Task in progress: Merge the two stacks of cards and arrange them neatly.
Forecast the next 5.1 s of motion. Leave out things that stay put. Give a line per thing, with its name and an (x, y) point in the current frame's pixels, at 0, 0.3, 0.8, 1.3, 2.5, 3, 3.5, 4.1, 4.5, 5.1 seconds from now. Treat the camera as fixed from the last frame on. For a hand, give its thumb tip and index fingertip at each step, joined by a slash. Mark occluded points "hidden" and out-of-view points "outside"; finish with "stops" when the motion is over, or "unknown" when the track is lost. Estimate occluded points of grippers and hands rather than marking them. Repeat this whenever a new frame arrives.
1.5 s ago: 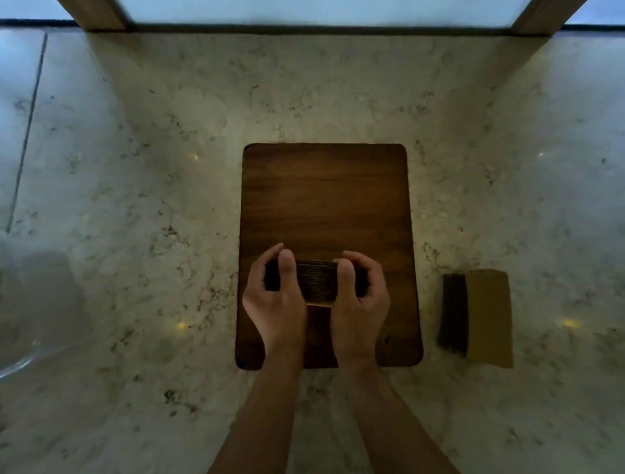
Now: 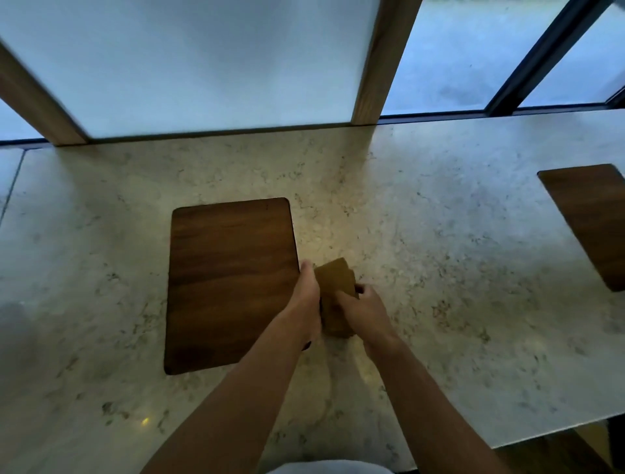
stack of brown cardboard cards: (334, 291) (334, 284) (335, 284) (344, 285) (329, 297) (313, 298) (199, 271) (199, 285) (210, 282) (204, 283)
left hand: (308, 256)/(343, 279) (311, 254)/(345, 278) (314, 253)/(344, 277) (328, 252)/(357, 280) (326, 281)/(334, 292) (299, 284)/(321, 288) (174, 299)/(166, 283) (208, 311)/(186, 251) (209, 313)/(199, 261) (213, 313)/(193, 256)
right hand: (333, 292)/(345, 287) (331, 287)/(338, 285) (342, 283)/(342, 291) (354, 279)/(343, 289) (323, 303)/(330, 306) (299, 309)/(325, 291) (204, 311)/(211, 234) (210, 317)/(192, 246) (221, 269)/(241, 239) (197, 319)/(215, 248)

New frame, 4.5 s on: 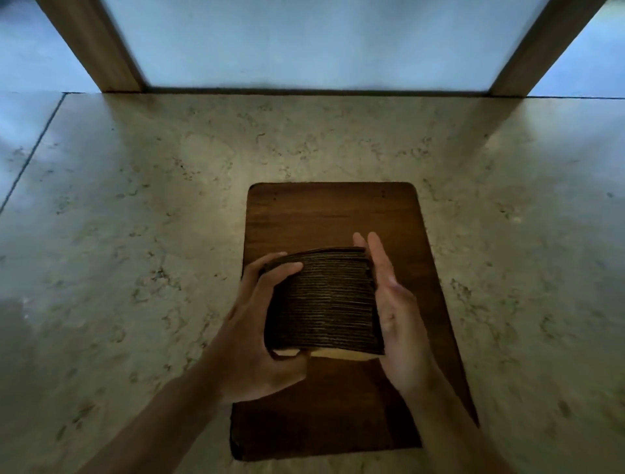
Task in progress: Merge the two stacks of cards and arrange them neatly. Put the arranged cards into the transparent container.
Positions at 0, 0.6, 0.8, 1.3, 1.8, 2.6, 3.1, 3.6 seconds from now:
stack of brown cardboard cards: (322, 303) (315, 304) (319, 305) (296, 308) (297, 315) outside outside outside
left hand: (311, 355)/(301, 264) (325, 358)/(296, 255) (313, 355)/(300, 259) (320, 358)/(299, 264) (312, 359)/(234, 243) outside outside outside
right hand: (370, 285)/(369, 234) (309, 375)/(336, 245) (327, 378)/(335, 245) (309, 357)/(294, 253) (301, 368)/(301, 257) outside outside outside

